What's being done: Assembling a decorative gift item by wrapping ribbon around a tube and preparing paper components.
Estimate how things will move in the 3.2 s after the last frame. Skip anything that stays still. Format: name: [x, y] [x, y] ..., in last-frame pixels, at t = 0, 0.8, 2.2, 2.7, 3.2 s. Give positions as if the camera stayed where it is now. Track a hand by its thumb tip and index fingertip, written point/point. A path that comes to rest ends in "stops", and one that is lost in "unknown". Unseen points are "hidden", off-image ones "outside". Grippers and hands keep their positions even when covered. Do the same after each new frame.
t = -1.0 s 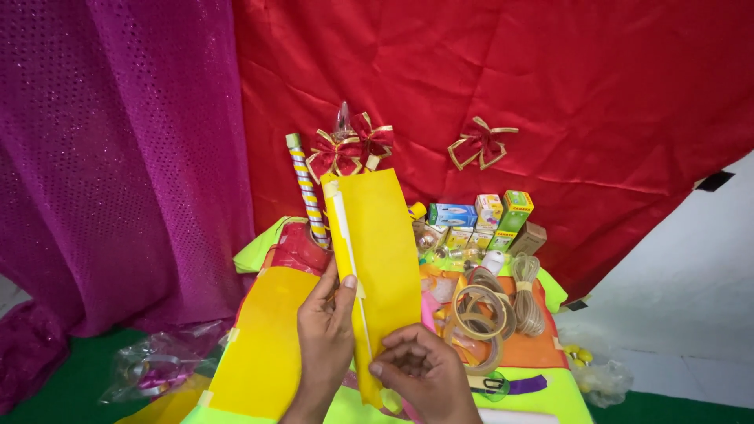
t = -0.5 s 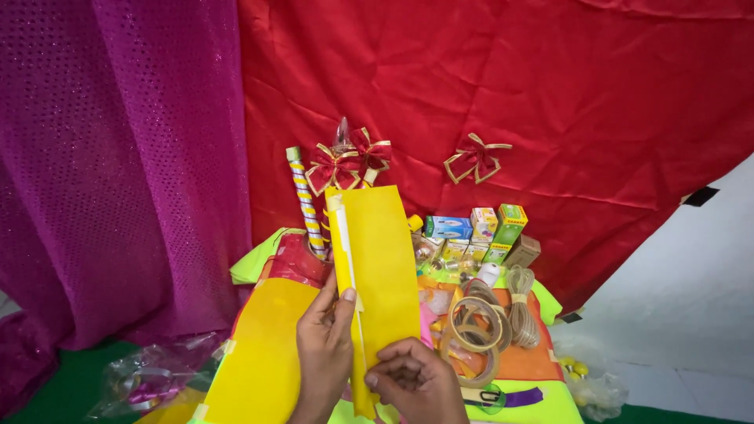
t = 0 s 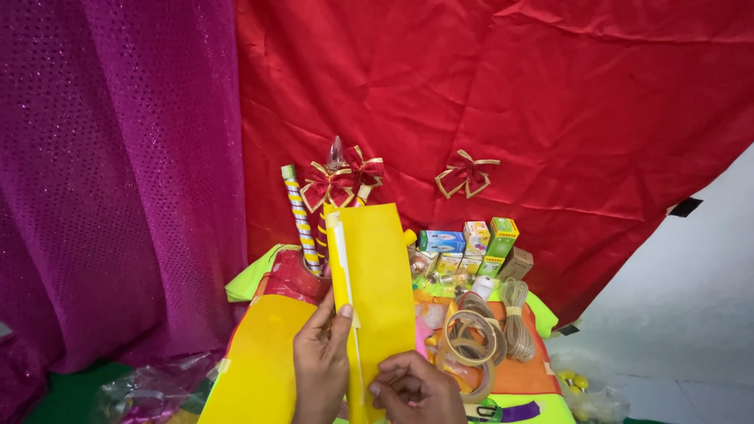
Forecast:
yellow paper sheet with rolled taped edge: [372, 304] [419, 319] [415, 328] [397, 328] [400, 328]
left hand: [348, 308]/[345, 281] [401, 337]/[400, 303] [396, 357]/[397, 329] [381, 343]/[379, 317] [382, 344]/[381, 317]
right hand: [372, 383]/[381, 373] [407, 355]/[416, 344] [397, 365]/[400, 341] [387, 379]/[393, 341] [389, 376]/[396, 341]

